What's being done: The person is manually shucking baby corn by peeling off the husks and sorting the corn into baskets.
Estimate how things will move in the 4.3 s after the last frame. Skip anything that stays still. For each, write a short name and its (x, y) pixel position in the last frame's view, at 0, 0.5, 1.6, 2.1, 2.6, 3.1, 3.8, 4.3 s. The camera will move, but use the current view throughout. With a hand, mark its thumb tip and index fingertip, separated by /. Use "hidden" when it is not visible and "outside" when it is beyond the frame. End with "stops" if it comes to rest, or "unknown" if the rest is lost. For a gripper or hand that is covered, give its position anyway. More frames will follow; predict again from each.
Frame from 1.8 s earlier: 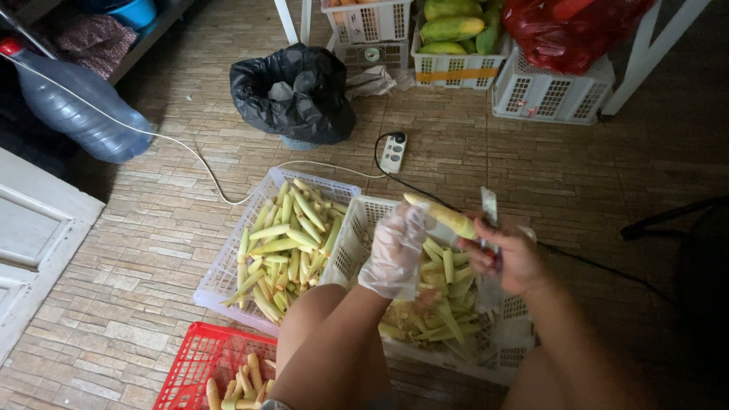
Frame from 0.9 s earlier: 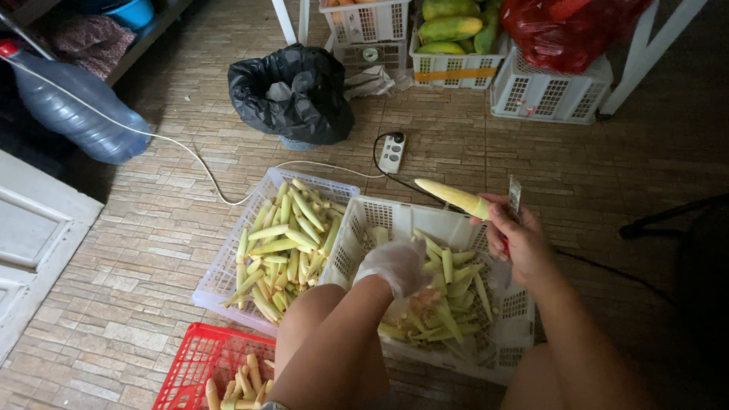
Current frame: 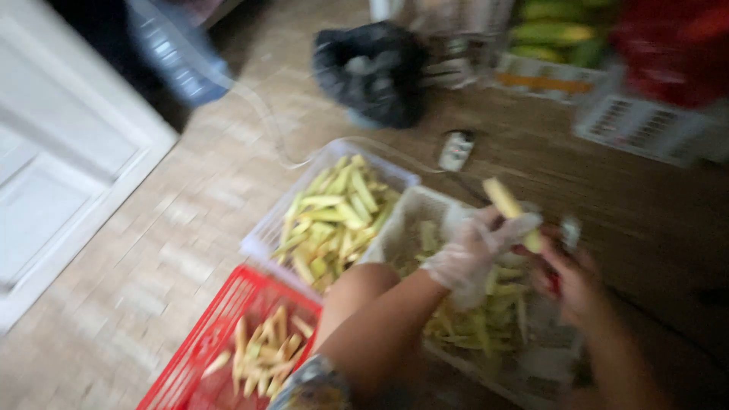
small red-handled knife: (564, 251) hidden (556, 256) (520, 254) (575, 241) (575, 233) (582, 235) (555, 244)
peeled baby corn: (511, 213) (239, 266) hidden hidden hidden hidden hidden hidden
baby corn ear: hidden hidden hidden (465, 222) (510, 216) (524, 230) (495, 229) (507, 236)
left hand: (523, 224)/(523, 224) (234, 285)/(246, 257) (323, 241)/(325, 233) (463, 209)/(461, 198) (511, 236)/(513, 221) (526, 247)/(526, 236) (485, 225)/(493, 218) (498, 235)/(507, 222)
right hand: (544, 241)/(534, 234) (555, 243)/(542, 231) (525, 263)/(527, 248) (476, 254)/(492, 236) (531, 242)/(537, 231) (536, 232)/(544, 234) (547, 239)/(541, 232) (519, 246)/(524, 240)

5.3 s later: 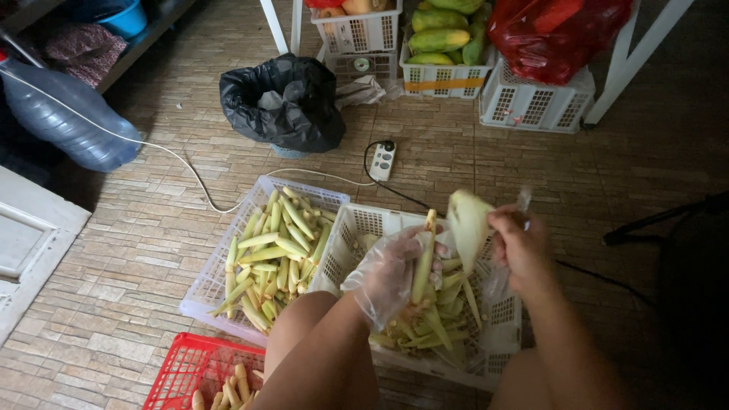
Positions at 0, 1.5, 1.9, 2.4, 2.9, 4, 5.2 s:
small red-handled knife: (519, 216) (450, 228) (450, 228) (444, 226) (446, 228) (443, 240) (452, 248)
baby corn ear: (425, 256) (428, 227) (429, 228) (419, 221) (438, 228) (421, 222) (415, 238)
left hand: (421, 243)/(436, 231) (423, 242)/(428, 225) (425, 243)/(430, 224) (423, 234)/(419, 221) (436, 240)/(429, 226) (421, 232)/(432, 213) (405, 219)/(412, 209)
right hand: (492, 216)/(495, 218) (458, 234)/(453, 201) (455, 230)/(451, 211) (451, 230)/(445, 202) (453, 224)/(452, 211) (456, 240)/(436, 222) (426, 247)/(436, 235)

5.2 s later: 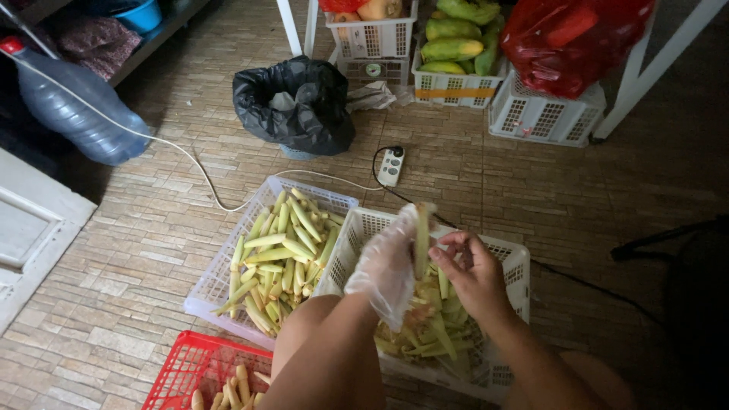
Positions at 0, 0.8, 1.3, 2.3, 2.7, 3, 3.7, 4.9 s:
small red-handled knife: (458, 253) (475, 242) (469, 239) (488, 236) (515, 226) (511, 228) (488, 237) (488, 239)
baby corn ear: (421, 241) (427, 240) (429, 241) (461, 229) (464, 233) (448, 227) (438, 227) (443, 230)
rolled corn husk: hidden hidden hidden (426, 240) (429, 244) (401, 224) (435, 244) (403, 336)
left hand: (412, 223)/(419, 212) (428, 228)/(428, 229) (430, 233)/(430, 230) (438, 233)/(443, 233) (448, 253)/(440, 243) (430, 233)/(424, 220) (438, 253)/(434, 244) (433, 219)/(441, 213)
right hand: (432, 250)/(442, 239) (446, 245)/(450, 240) (434, 255)/(445, 242) (464, 244)/(468, 239) (483, 231)/(485, 211) (482, 240)/(480, 230) (465, 237)/(465, 244) (468, 240)/(467, 245)

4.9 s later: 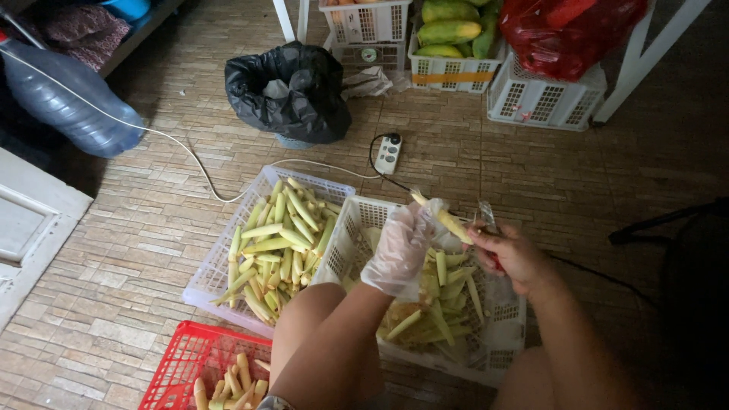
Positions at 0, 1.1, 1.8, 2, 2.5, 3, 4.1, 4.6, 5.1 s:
small red-handled knife: (490, 228) (503, 220) (514, 208) (512, 207) (469, 210) (464, 215) (501, 216) (467, 229) (475, 231)
baby corn ear: (444, 219) (459, 229) (433, 198) (436, 201) (444, 214) (440, 211) (455, 204) (429, 210) (439, 221)
left hand: (434, 208)/(442, 202) (444, 242)/(419, 229) (419, 215)/(409, 217) (417, 209)/(410, 215) (428, 230)/(434, 219) (428, 232)/(429, 211) (420, 223)/(407, 183) (434, 233)/(431, 246) (406, 201)/(413, 214)
right hand: (469, 229)/(468, 234) (483, 225)/(480, 224) (486, 206)/(483, 206) (482, 210)/(487, 196) (474, 211)/(465, 203) (470, 218)/(462, 196) (474, 218)/(475, 218) (445, 236)/(450, 232) (448, 239)/(457, 226)

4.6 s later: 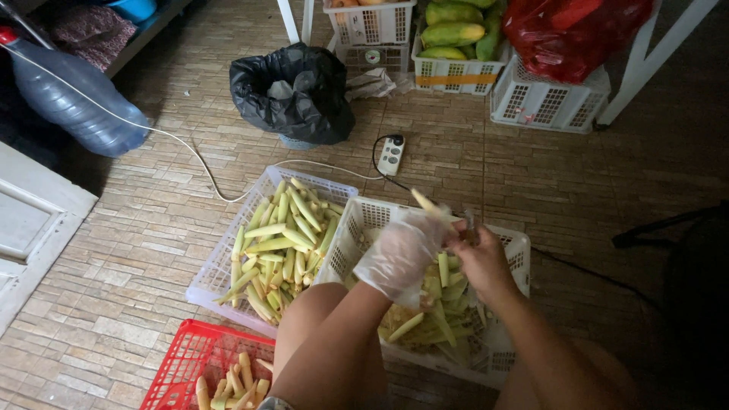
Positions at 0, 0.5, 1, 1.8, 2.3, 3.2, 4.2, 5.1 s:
small red-handled knife: (470, 230) (478, 232) (493, 228) (487, 227) (501, 219) hidden hidden (485, 233)
baby corn ear: (433, 211) (443, 222) (453, 208) (445, 219) (463, 227) (386, 186) hidden hidden
left hand: (438, 233)/(435, 246) (410, 201)/(417, 214) (426, 227)/(421, 214) (433, 225)/(420, 186) (453, 243)/(451, 240) (382, 212)/(384, 203) (264, 289)/(259, 295) (327, 205)/(337, 203)
right hand: (448, 237)/(453, 233) (451, 239)/(461, 227) (457, 226)/(467, 232) (458, 233)/(465, 232) (472, 228)/(475, 231) (487, 230)/(495, 223) (505, 259)/(540, 250) (466, 242)/(455, 227)

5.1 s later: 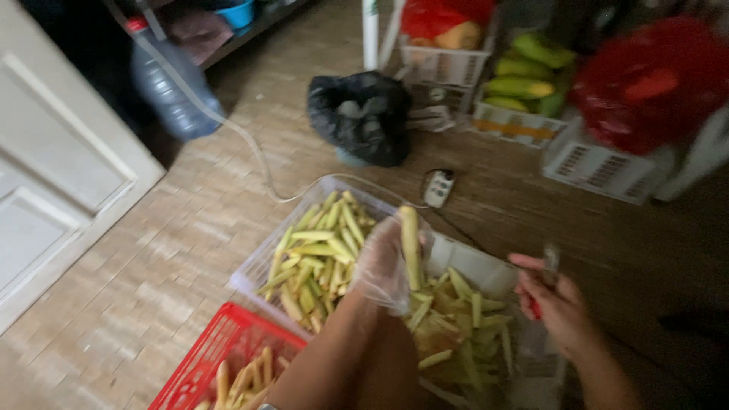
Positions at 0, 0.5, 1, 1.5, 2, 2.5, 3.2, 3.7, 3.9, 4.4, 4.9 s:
small red-handled knife: (547, 273) (545, 278) (542, 284) (544, 287) (539, 280) (539, 273) (522, 259) (535, 271) (534, 271) (525, 261) (541, 272)
thick baby corn ear in husk: (411, 247) (505, 270) (518, 264) (522, 269) (523, 272) (523, 277) (496, 249) (514, 264) (515, 268) (509, 267) (516, 255)
left hand: (399, 216)/(408, 215) (501, 254)/(517, 254) (520, 286)/(531, 258) (522, 289)/(531, 261) (536, 292)/(539, 264) (537, 293)/(534, 265) (508, 266)/(497, 243) (514, 282)/(513, 255) (515, 286)/(515, 257) (512, 286)/(511, 259) (532, 269)/(524, 255)
right hand: (525, 278)/(514, 261) (557, 278)/(544, 249) (555, 298)/(544, 257) (554, 299)/(551, 253) (548, 297)/(540, 263) (546, 292)/(537, 269) (530, 295)/(553, 256) (557, 288)/(545, 247) (551, 288)/(534, 250) (542, 284)/(525, 257) (551, 280)/(535, 277)

